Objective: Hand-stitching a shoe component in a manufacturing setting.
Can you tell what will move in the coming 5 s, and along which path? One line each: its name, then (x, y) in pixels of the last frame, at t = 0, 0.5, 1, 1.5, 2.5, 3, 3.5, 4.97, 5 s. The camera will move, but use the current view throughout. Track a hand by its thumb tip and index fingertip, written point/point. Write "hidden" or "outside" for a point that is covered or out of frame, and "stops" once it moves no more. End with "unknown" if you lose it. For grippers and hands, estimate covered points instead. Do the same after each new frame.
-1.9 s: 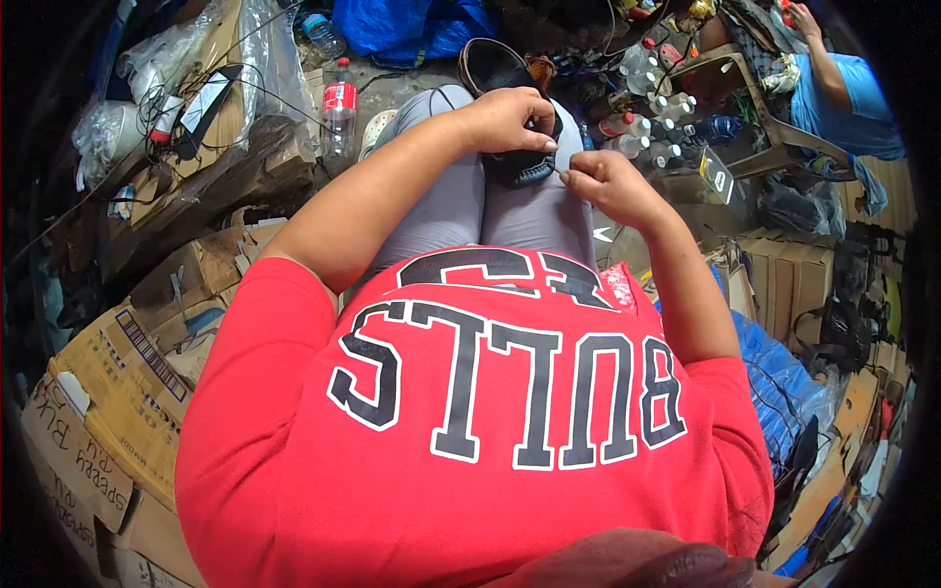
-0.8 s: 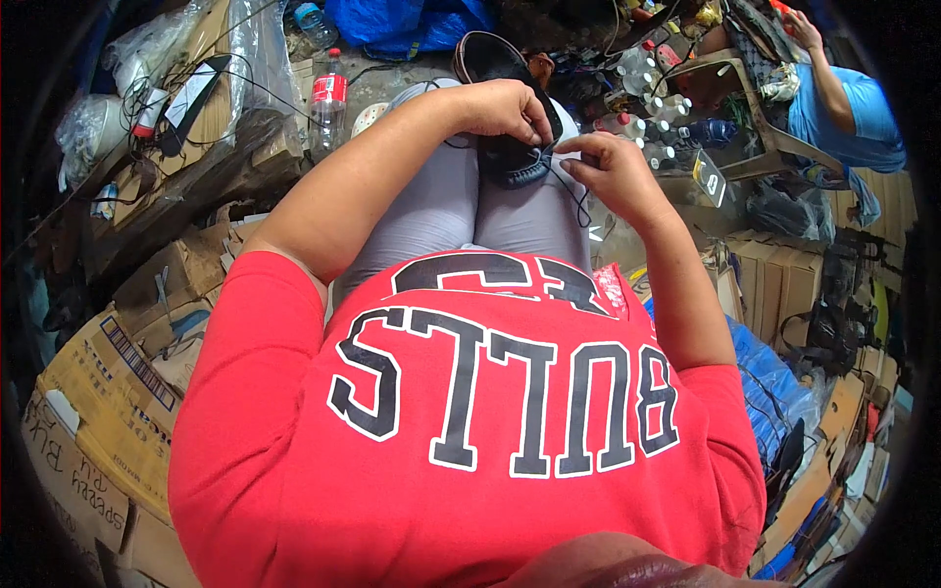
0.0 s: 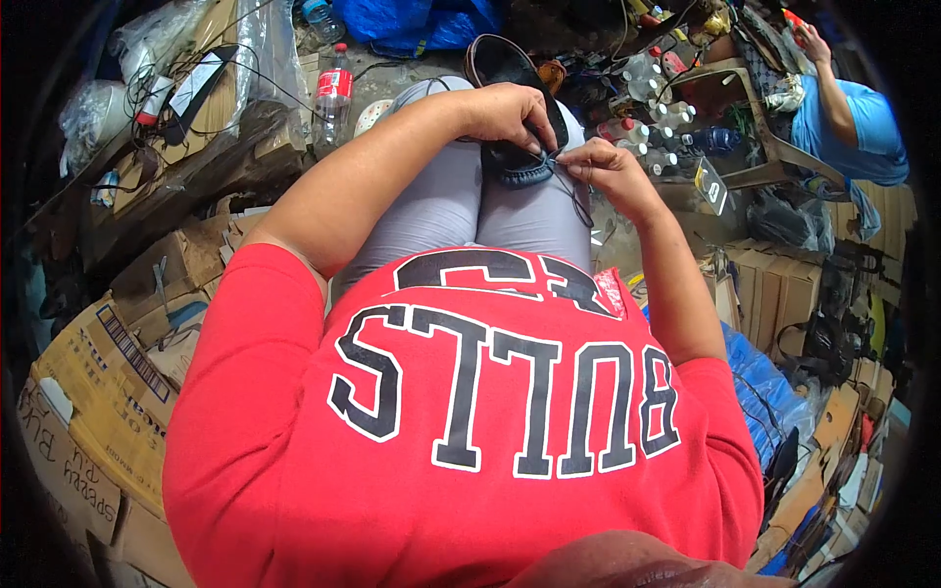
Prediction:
black stitching thread with needles: (563, 179) (545, 158) (547, 162) (547, 159) (551, 178) (564, 182) (451, 122) stops
translucent plastic bag with food: hidden hidden hidden hidden (774, 102) (774, 102) (634, 188) (179, 150) (164, 165)
left hand: (530, 156)/(550, 149) (477, 142)/(501, 140) (500, 154)/(512, 148) (504, 155)/(517, 151) (521, 169)/(521, 157) (493, 159)/(497, 157) (616, 251)/(661, 163) (222, 149)/(201, 129) (205, 163)/(188, 146)
right hand: (567, 171)/(559, 162) (564, 189)/(552, 168) (585, 181)/(552, 159) (573, 174)/(547, 158) (543, 168)/(545, 166) (579, 179)/(571, 160) (685, 164)/(655, 141) (407, 109)/(379, 108) (407, 110)/(379, 110)

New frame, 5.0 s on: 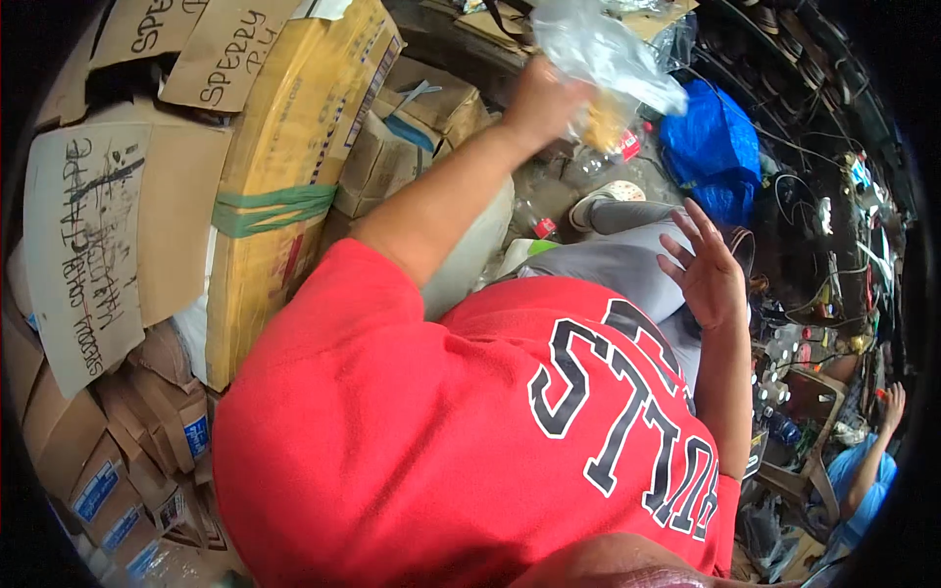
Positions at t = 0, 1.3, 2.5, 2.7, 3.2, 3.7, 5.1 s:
black and brown leather shoe upper: (741, 265) (741, 265) (724, 286) stops
black stitching thread with needles: (713, 254) (713, 254) (718, 336) (711, 336) (730, 335) (719, 343) (707, 333)
translucent plastic bag with food: (603, 71) (462, 81) stops
left hand: (592, 97)/(588, 74) (594, 119)/(591, 96) (701, 314)/(704, 313) (700, 311)/(704, 314) (691, 212)/(691, 213) (644, 162)/(649, 154) (704, 321)/(709, 322)
right hand: (711, 225)/(687, 204) (775, 345)/(768, 336) (734, 349)/(734, 348) (727, 350)/(724, 349) (760, 376)/(756, 374) (725, 397)/(725, 387) (710, 348)/(714, 336)

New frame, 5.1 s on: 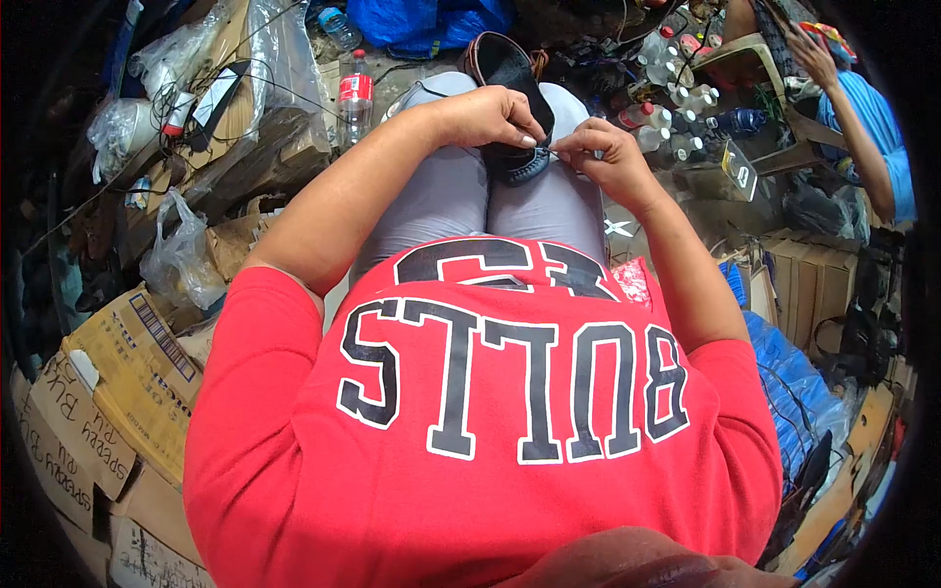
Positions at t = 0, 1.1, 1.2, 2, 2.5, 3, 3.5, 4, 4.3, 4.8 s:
black stitching thread with needles: (553, 151) (571, 149) (577, 154) (564, 152) (575, 126) (586, 166) (560, 155) stops
left hand: (531, 150)/(541, 143) (388, 59)/(407, 85) (392, 37)/(409, 80) (500, 71)/(464, 66) (484, 75)/(478, 54) (533, 183)/(522, 157) (551, 137)/(549, 121) (546, 130)/(553, 126) (538, 131)/(555, 128) (540, 137)/(555, 132)
right hand: (568, 161)/(557, 150) (694, 191)/(687, 186) (673, 197)/(676, 202) (547, 132)/(548, 99) (546, 145)/(565, 159) (547, 140)/(563, 148) (561, 163)/(589, 175) (591, 161)/(583, 149) (584, 156)/(572, 143) (581, 153)/(564, 141)

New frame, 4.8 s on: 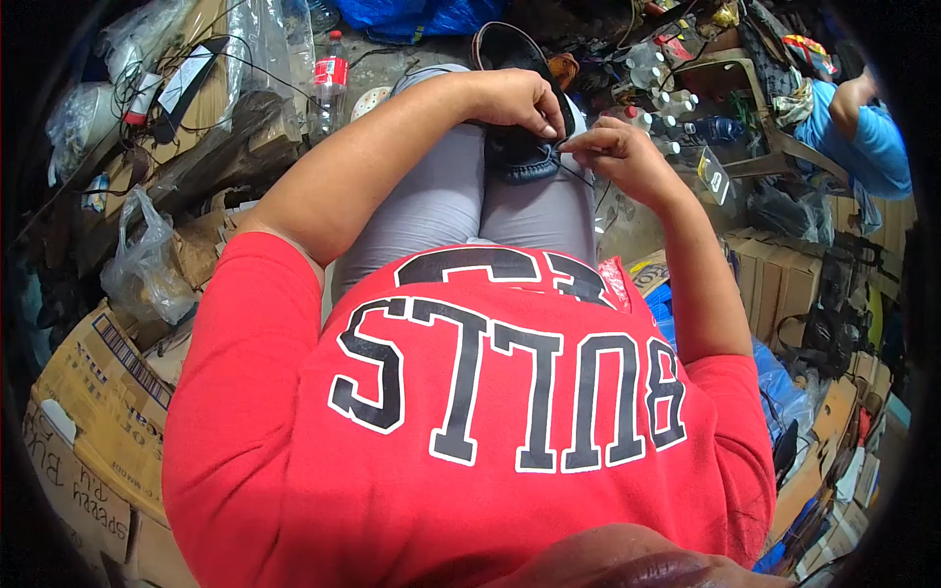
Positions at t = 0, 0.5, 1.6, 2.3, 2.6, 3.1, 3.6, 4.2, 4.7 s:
black and brown leather shoe upper: (523, 103) (522, 105) (537, 110) (541, 113) (540, 108) (549, 117) stops
black stitching thread with needles: (568, 168) (554, 156) (543, 153) (543, 151) (546, 151) (555, 158) (571, 152) (546, 159) (550, 141)
left hand: (542, 143)/(556, 138) (531, 129)/(556, 120) (499, 145)/(517, 142) (507, 155)/(524, 150) (518, 154)/(520, 139) (503, 151)/(503, 145) (522, 148)/(527, 143) (447, 142)/(454, 141) (553, 223)/(553, 232)
right hand: (582, 162)/(566, 149) (564, 163)/(558, 150) (589, 173)/(555, 153) (566, 171)/(551, 151) (558, 160)/(548, 144) (567, 162)/(571, 161) (614, 149)/(614, 146) (593, 166)/(593, 164) (600, 114)/(574, 129)

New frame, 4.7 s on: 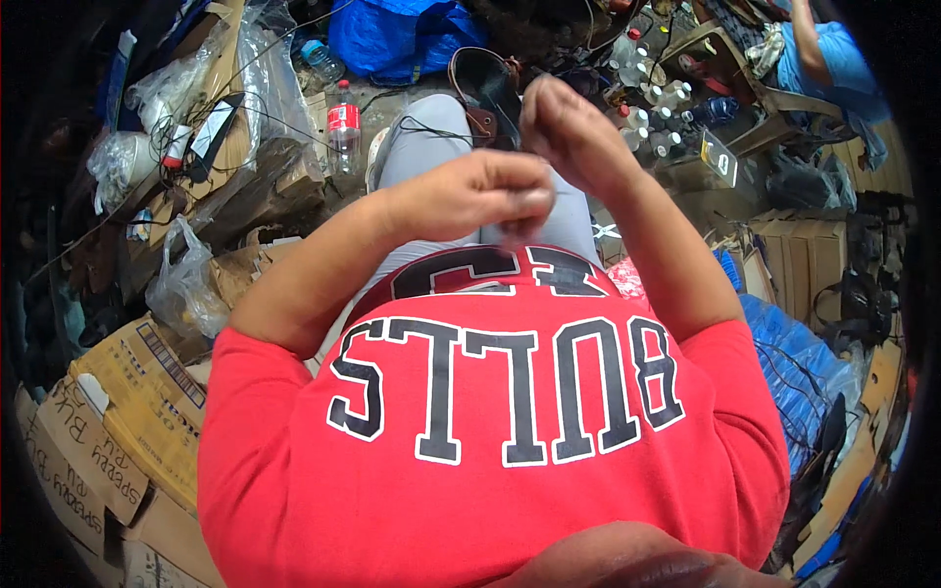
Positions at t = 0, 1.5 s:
black stitching thread with needles: (509, 135) (533, 160)
left hand: (523, 205)/(526, 215) (515, 160)/(530, 151)
right hand: (551, 103)/(534, 123) (561, 171)/(539, 159)

